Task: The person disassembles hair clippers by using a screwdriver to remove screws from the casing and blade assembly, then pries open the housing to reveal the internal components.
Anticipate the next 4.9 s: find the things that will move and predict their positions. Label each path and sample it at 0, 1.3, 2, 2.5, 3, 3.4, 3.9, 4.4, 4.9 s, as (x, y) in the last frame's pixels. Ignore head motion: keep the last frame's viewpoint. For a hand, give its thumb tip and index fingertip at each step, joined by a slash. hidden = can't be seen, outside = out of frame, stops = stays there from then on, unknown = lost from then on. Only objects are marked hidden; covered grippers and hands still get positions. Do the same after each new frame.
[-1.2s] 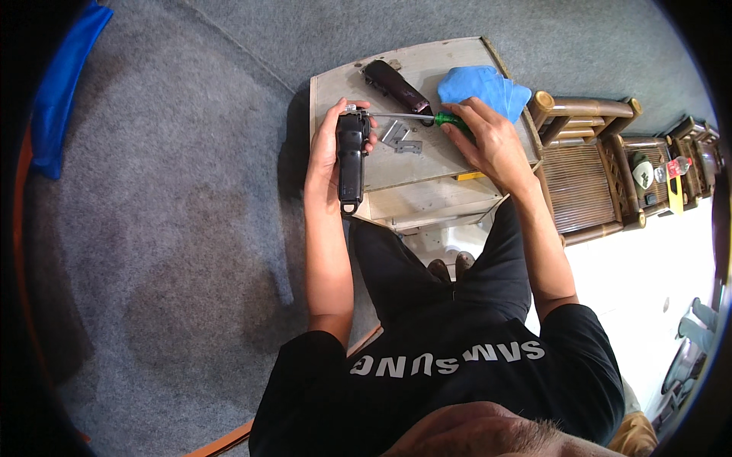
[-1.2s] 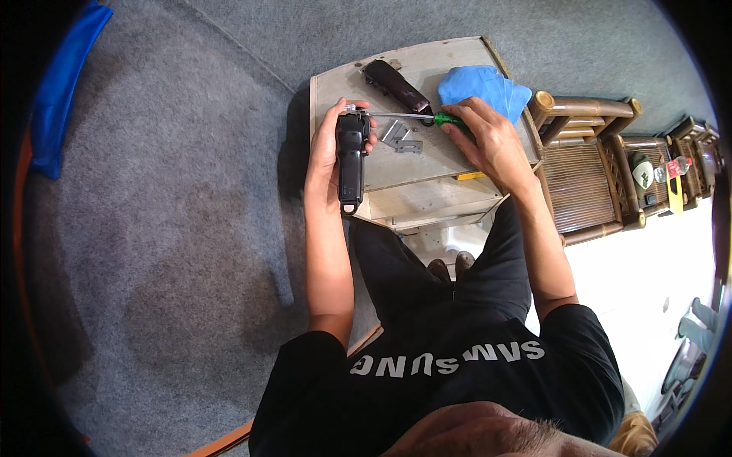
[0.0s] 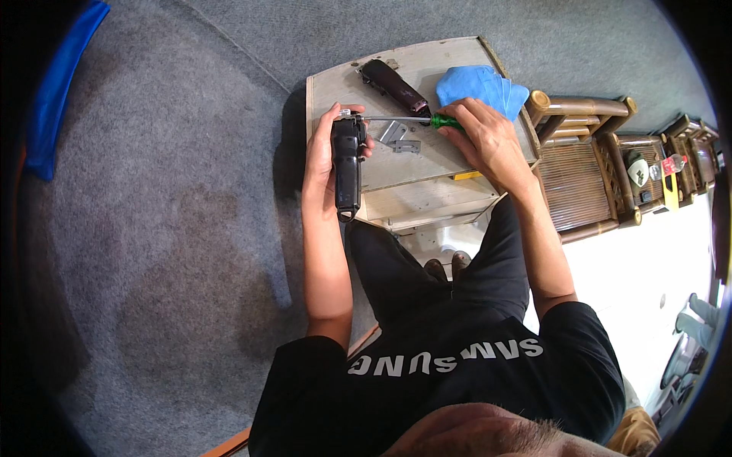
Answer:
green-handled screwdriver: (424, 119) (426, 120) (427, 120) (414, 104) (378, 103) (381, 108) (377, 114) (376, 115) (386, 104)
right hand: (444, 133)/(447, 115) (447, 133)/(446, 113) (449, 133)/(447, 114) (407, 119)/(418, 112) (373, 124)/(379, 125) (375, 126)/(384, 126) (378, 132)/(384, 126) (382, 132)/(387, 121) (385, 127)/(391, 113)

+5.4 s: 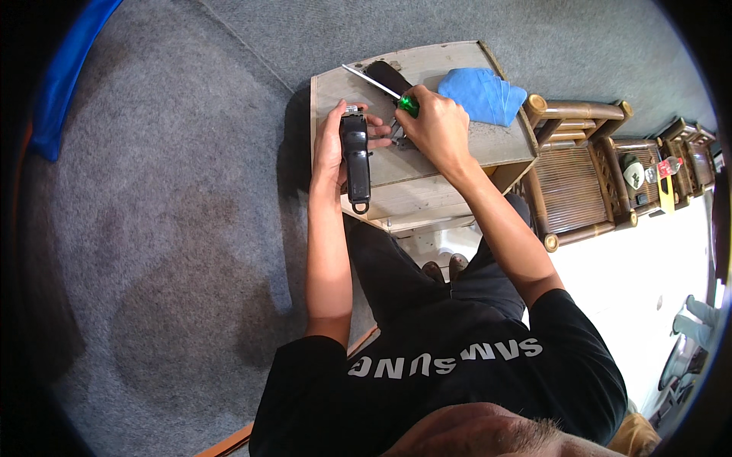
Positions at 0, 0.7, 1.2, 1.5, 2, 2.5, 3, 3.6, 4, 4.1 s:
black and maroon hair clipper: (357, 159) (357, 160) (355, 162) (354, 161) (352, 163) (356, 163) (360, 168) stops
green-handled screwdriver: (393, 96) (420, 92) (423, 96) (420, 98) (418, 100) (431, 91) (390, 103) stops
small white plastic blade driver: (352, 110) (356, 111) (354, 113) (353, 112) (354, 113) (356, 113) (367, 118) (370, 123) stops
left hand: (341, 102)/(365, 108) (344, 101)/(369, 109) (343, 102)/(367, 111) (342, 102)/(366, 111) (341, 105)/(367, 111) (353, 122)/(363, 109) (367, 130)/(372, 116) (370, 130)/(379, 122) (362, 123)/(378, 120) (362, 123)/(378, 121)
right hand: (400, 112)/(410, 100) (419, 107)/(424, 101) (420, 108)/(429, 105) (418, 111)/(426, 108) (416, 114)/(424, 109) (431, 110)/(440, 92) (387, 124)/(388, 115) (382, 128)/(387, 127) stops

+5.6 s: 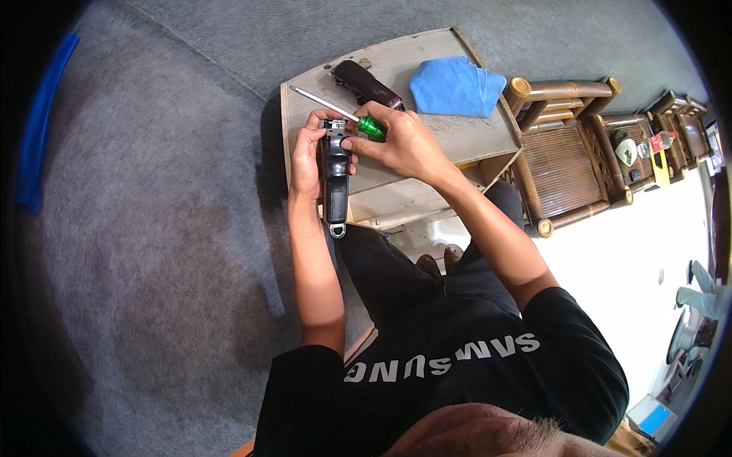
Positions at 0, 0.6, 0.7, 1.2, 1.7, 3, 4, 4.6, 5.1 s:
green-handled screwdriver: (352, 118) (354, 116) (354, 116) (355, 117) (351, 120) (349, 124) (345, 129) (425, 99) (420, 106)
small metal tension spring: (339, 133) (339, 133) (339, 134) (339, 133) (338, 135) (336, 136) (336, 144) (418, 112) (417, 123)
right hand: (347, 146)/(358, 130) (349, 147)/(358, 128) (349, 147)/(359, 129) (348, 147)/(358, 130) (349, 150)/(359, 133) (349, 146)/(357, 133) (348, 155)/(350, 139) (423, 122)/(433, 109) (425, 128)/(430, 115)

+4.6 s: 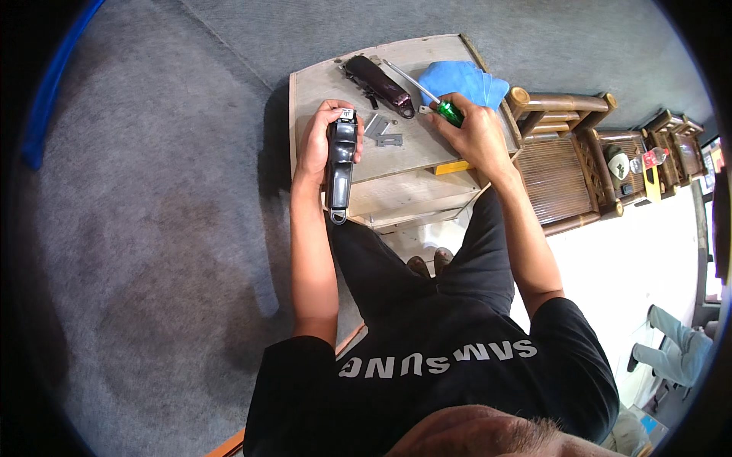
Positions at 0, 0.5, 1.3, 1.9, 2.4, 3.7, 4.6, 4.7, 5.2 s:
green-handled screwdriver: (432, 98) (427, 104) (421, 96) (366, 106) (367, 107) (377, 99) (387, 95) stops
left hand: (336, 110)/(351, 110) (337, 111)/(351, 111) (323, 113)/(344, 113) (338, 119)/(357, 115) (339, 120)/(356, 116) (299, 118)/(323, 109) (310, 117)/(330, 108) (311, 118)/(330, 109) (306, 110)/(324, 99)
right hand: (428, 119)/(439, 108) (430, 125)/(435, 114) (412, 113)/(423, 106) (361, 128)/(363, 121) (362, 130)/(363, 120) (377, 115)/(385, 107) (380, 109)/(384, 99) (379, 110)/(383, 101) (376, 113)/(395, 119)

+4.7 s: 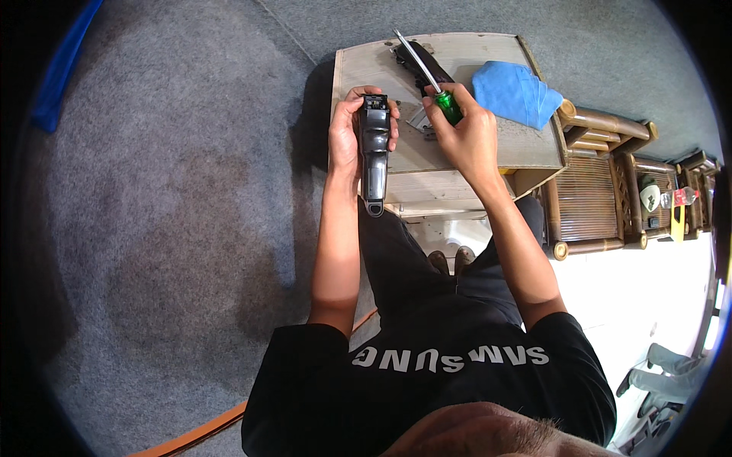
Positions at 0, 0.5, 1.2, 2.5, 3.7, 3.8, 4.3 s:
black and maroon hair clipper: (375, 151) (371, 143) (417, 176) (367, 137) (339, 150) stops
green-handled screwdriver: (437, 88) (438, 93) (459, 197) (453, 194) (472, 185) (478, 182) (406, 127)
left hand: (356, 99)/(377, 92) (352, 90)/(372, 82) (376, 148)/(428, 140) (346, 97)/(368, 99) (317, 119)/(337, 115) (315, 123)/(339, 111) (308, 127)/(328, 106)
right hand: (429, 102)/(433, 93) (426, 104)/(444, 113) (436, 222)/(433, 195) (455, 203)/(452, 194) (471, 194)/(464, 187) (470, 192)/(465, 186) (404, 161)/(403, 144)

